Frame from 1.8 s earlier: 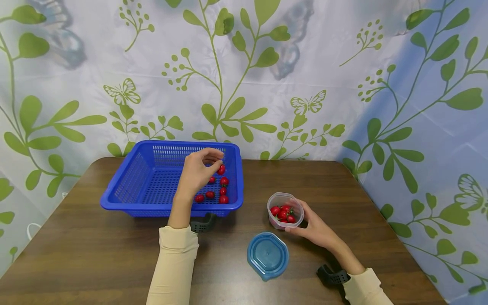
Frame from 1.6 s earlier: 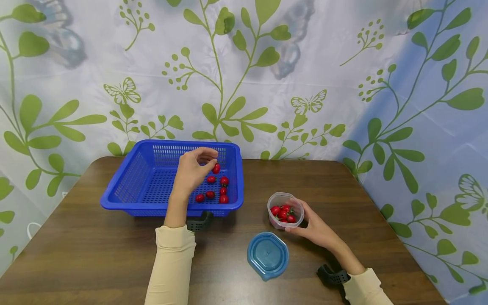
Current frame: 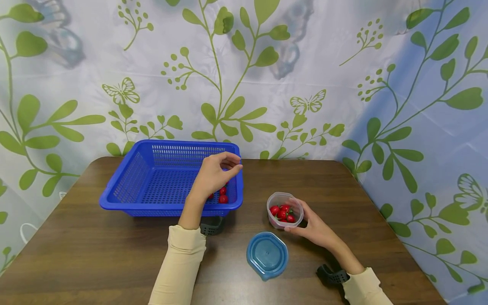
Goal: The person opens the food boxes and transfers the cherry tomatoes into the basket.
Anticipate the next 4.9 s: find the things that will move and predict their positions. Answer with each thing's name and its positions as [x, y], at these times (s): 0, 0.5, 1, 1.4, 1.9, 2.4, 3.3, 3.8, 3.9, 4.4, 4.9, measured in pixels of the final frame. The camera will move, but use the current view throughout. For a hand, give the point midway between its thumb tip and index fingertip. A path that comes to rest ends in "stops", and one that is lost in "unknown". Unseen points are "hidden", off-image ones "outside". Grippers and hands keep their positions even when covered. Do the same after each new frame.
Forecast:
red cherry tomato: hidden hidden hidden hidden hidden hidden hidden [281, 203] [279, 202] [270, 191] [266, 183]
left hand: [244, 165] [259, 174] [278, 187] [289, 199] [293, 209] [291, 213] [293, 214] [294, 206] [293, 204] [286, 193] [278, 183]

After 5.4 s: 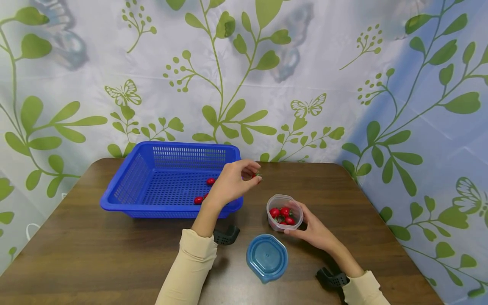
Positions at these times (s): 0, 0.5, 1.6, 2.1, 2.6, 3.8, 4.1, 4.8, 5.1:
red cherry tomato: [252, 175] [238, 172] [212, 166] [212, 166] [214, 193] stops
left hand: [264, 175] [244, 166] [215, 160] [215, 160] [216, 159] [239, 163] [250, 167] [280, 185] [287, 193]

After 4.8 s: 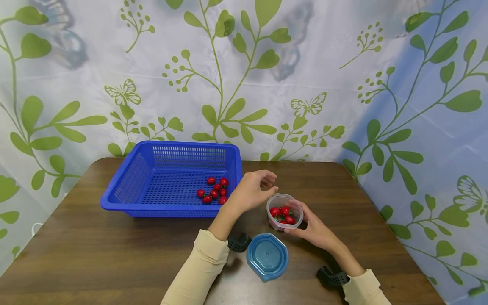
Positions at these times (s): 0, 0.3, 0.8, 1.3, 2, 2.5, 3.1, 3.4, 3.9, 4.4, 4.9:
left hand: [280, 185] [287, 192] [296, 204] [296, 209] [294, 215] stops

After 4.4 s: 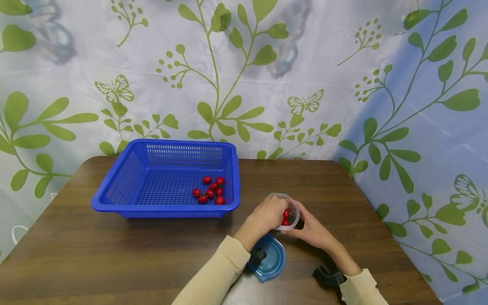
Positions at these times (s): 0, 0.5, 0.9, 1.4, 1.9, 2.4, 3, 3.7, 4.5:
red cherry tomato: [286, 213] [287, 211] [289, 207] [290, 197] [281, 185] [260, 174] [231, 162] [206, 160] [211, 203]
left hand: [288, 217] [289, 215] [292, 210] [295, 200] [286, 189] [266, 178] [234, 166] [209, 163] [204, 163]

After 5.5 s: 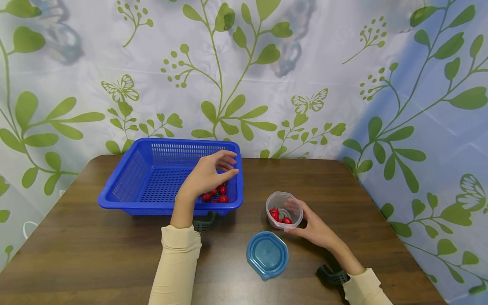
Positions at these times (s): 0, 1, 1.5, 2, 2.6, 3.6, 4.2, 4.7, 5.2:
red cherry tomato: [287, 221] [287, 221] [287, 221] [287, 221] [287, 221] [287, 221] [289, 215] [292, 204] [289, 193]
left hand: [240, 165] [282, 192] [293, 208] [297, 218] [294, 221] [293, 223] [296, 218] [300, 208] [295, 197]

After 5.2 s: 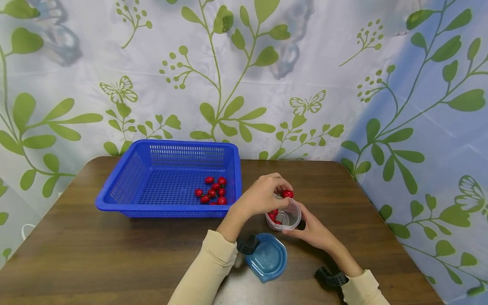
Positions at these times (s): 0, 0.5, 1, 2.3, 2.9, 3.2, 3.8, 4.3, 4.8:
red cherry tomato: [287, 194] [266, 175] [240, 161] [189, 154] [201, 189] stops
left hand: [294, 198] [272, 179] [246, 164] [195, 155] [191, 155] [196, 155] [219, 158] [242, 162] [266, 171]

